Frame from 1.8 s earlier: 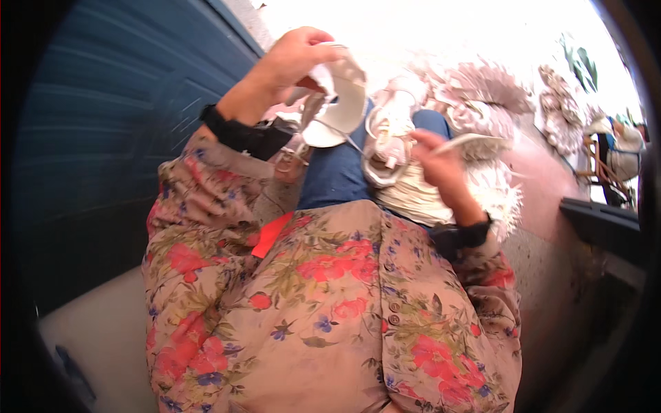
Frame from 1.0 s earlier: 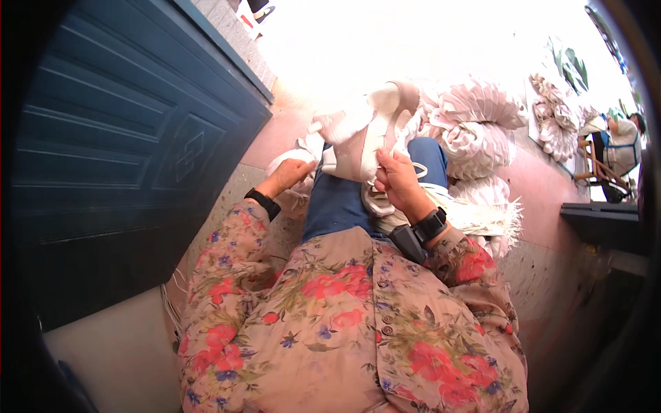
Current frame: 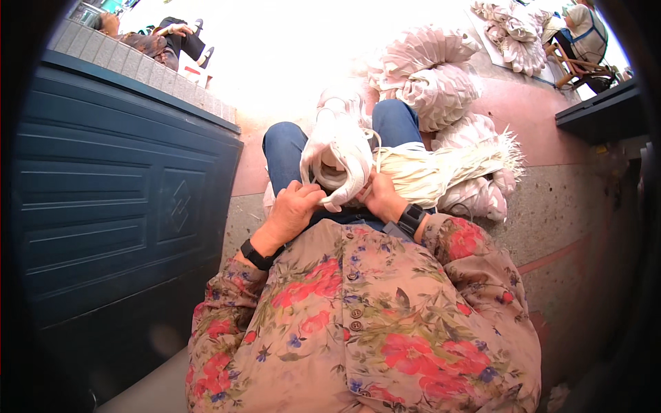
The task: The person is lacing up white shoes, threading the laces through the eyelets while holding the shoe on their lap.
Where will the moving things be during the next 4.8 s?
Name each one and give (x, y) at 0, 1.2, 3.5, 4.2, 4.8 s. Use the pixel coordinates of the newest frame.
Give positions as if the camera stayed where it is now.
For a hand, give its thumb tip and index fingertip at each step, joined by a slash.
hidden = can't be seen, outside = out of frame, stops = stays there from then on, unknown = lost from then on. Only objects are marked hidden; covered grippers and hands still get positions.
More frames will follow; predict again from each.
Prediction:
white and pale pink shoe upper: (337, 150) (332, 133) (339, 137) stops
white shoelace: hidden (383, 125) (379, 149) hidden hidden
left hand: (315, 202)/(322, 193) (378, 135)/(376, 109) (359, 191)/(369, 163) (339, 169)/(347, 145) (332, 179)/(321, 159)
right hand: (367, 168)/(356, 170) (400, 32)/(384, 66) (391, 154)/(391, 152) (370, 158)/(378, 152) (367, 164)/(370, 159)

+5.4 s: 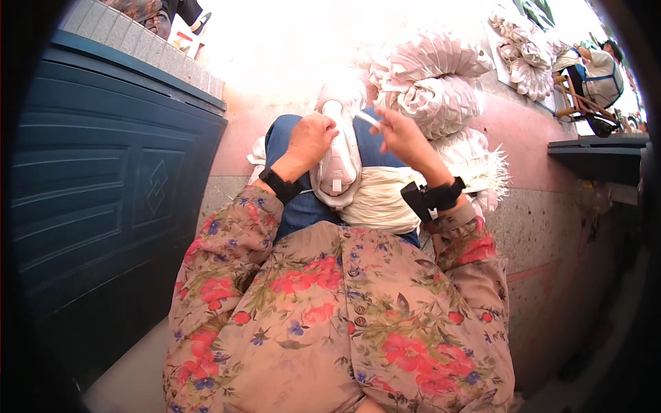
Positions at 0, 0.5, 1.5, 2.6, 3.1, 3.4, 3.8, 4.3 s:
white shoelace: (366, 118) (362, 134) (339, 128) (331, 128) (327, 128) (333, 129) (333, 129) (342, 123)
left hand: (336, 132)/(332, 127) (332, 131)/(328, 131) (332, 128)/(326, 129) (326, 132)/(323, 125) (126, 151)/(130, 151) (79, 224)/(80, 226) (184, 124)/(184, 116) (342, 129)/(344, 134)
right hand: (380, 123)/(376, 112) (371, 142)/(375, 134) (348, 132)/(351, 131) (341, 129)/(337, 124) (441, 142)/(440, 135) (565, 162)/(561, 156) (477, 113)/(469, 112) (360, 133)/(358, 133)

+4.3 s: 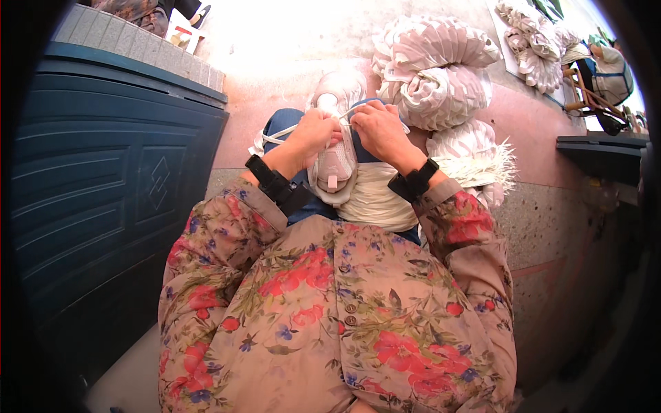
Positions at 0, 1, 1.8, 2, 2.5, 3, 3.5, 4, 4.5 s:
white shoelace: (341, 117) (337, 118) (337, 121) (336, 120) (333, 125) (364, 124) (328, 125) stops
left hand: (340, 123)/(342, 128) (332, 120)/(331, 120) (337, 133)/(333, 135) (338, 133)/(337, 131) (338, 149)/(329, 149) (335, 98)/(341, 88) (315, 134)/(315, 138) (312, 125)/(311, 126) (323, 135)/(316, 128)
right hand: (360, 127)/(357, 127) (348, 122)/(346, 119) (350, 131)/(353, 128) (351, 130)/(352, 126) (345, 148)/(341, 142) unknown

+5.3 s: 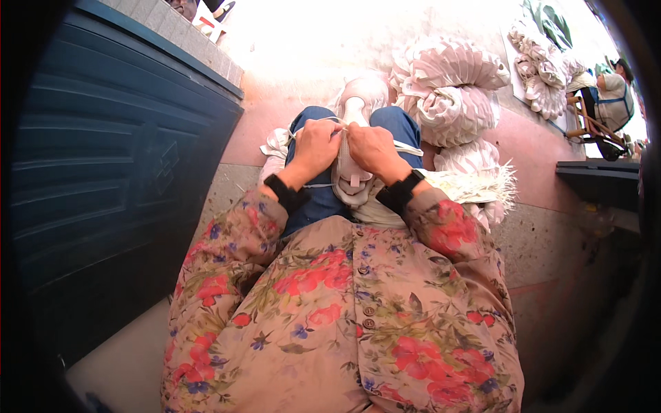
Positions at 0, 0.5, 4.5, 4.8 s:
white shoelace: (344, 126) (365, 127) (407, 102) (361, 127)
left hand: (340, 137)/(341, 129) (418, 190)/(421, 190) (395, 126)/(395, 116) (143, 90)/(135, 107)
right hand: (354, 138)/(359, 139) (406, 142)/(398, 147) unknown

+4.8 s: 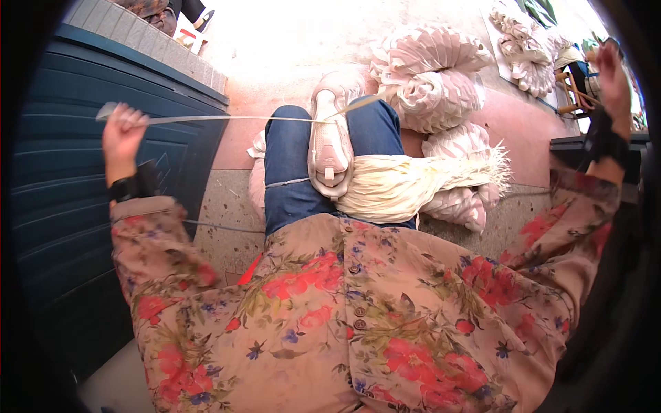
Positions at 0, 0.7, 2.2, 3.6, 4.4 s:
left hand: (118, 111)/(113, 128) (310, 129)/(312, 126) (315, 140)/(305, 137) (332, 119)/(326, 115) (333, 111)/(333, 104)
right hand: (601, 55)/(594, 44) (356, 131)/(354, 131) (340, 139)/(353, 132) (347, 136)/(345, 134) unknown

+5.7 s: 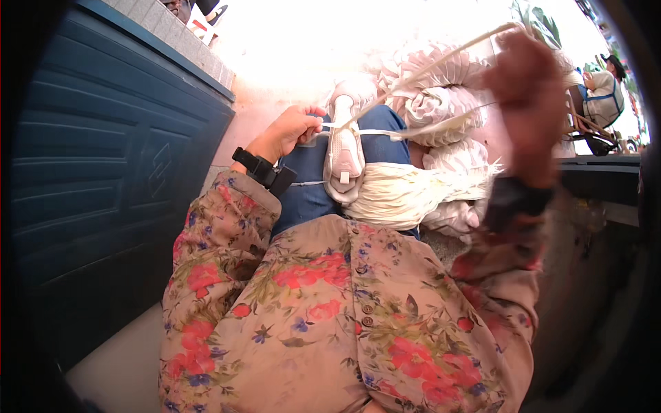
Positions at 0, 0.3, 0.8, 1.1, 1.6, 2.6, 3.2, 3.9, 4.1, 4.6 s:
white shoelace: (346, 127) (351, 127) (361, 128) (353, 133) (351, 137) (348, 134) (349, 133) (357, 134) (365, 134) (362, 123)
left hand: (319, 123)/(324, 116) (330, 133)/(338, 127) (246, 74)/(248, 89) (150, 90)/(161, 94) (325, 140)/(327, 140) (327, 134)/(323, 137) (334, 150)/(323, 144) (342, 133)/(338, 124) (355, 133)/(350, 127) (361, 115)/(358, 107)

